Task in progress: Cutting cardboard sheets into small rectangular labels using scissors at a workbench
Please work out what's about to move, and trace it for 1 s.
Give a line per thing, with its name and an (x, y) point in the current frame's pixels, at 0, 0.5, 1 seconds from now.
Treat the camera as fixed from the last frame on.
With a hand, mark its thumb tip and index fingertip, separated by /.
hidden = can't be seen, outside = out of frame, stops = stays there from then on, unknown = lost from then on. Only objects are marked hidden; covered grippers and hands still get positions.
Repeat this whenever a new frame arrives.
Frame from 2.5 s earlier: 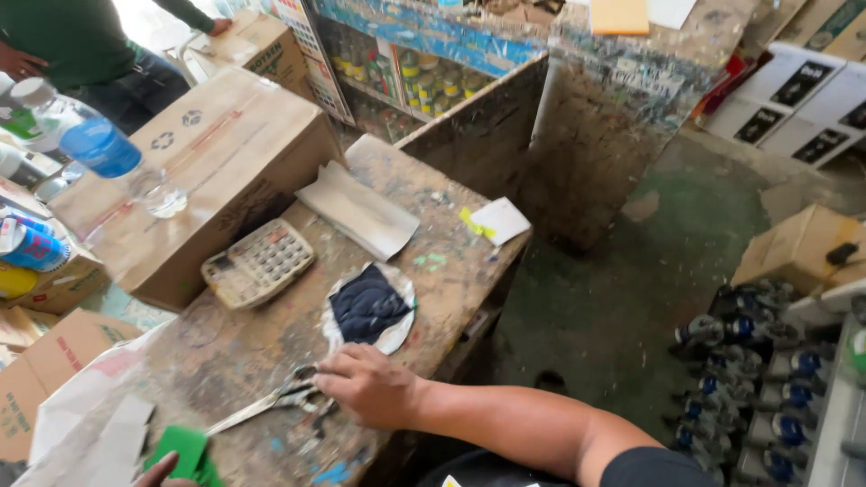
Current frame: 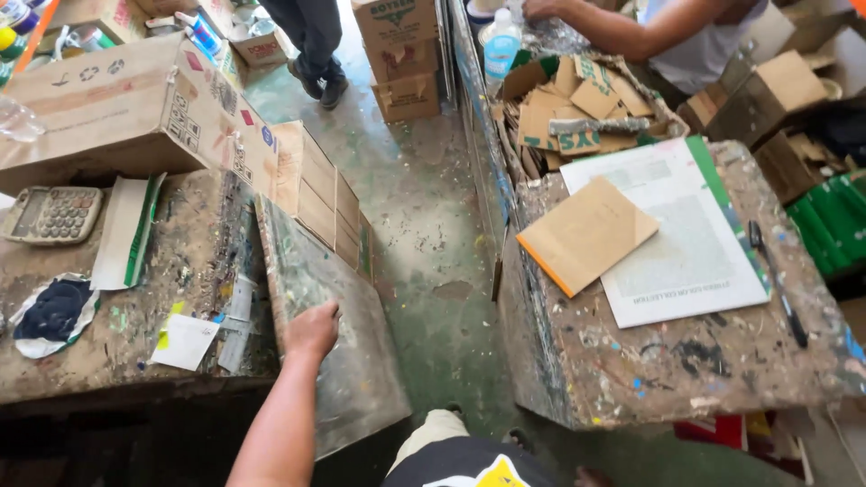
paint-stained wooden swing gate: (341, 338) (309, 311) (303, 266)
left hand: (339, 315)/(337, 318) (358, 332)/(357, 329) (373, 249)/(373, 249)

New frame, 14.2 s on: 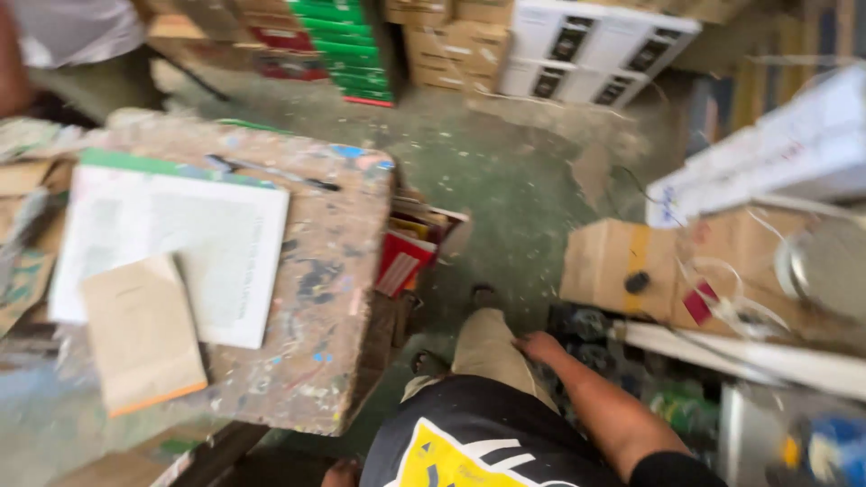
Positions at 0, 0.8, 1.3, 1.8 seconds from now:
right hand: (507, 339)/(516, 346) (540, 198)/(545, 203) (538, 224)/(546, 231) (510, 199)/(518, 204)

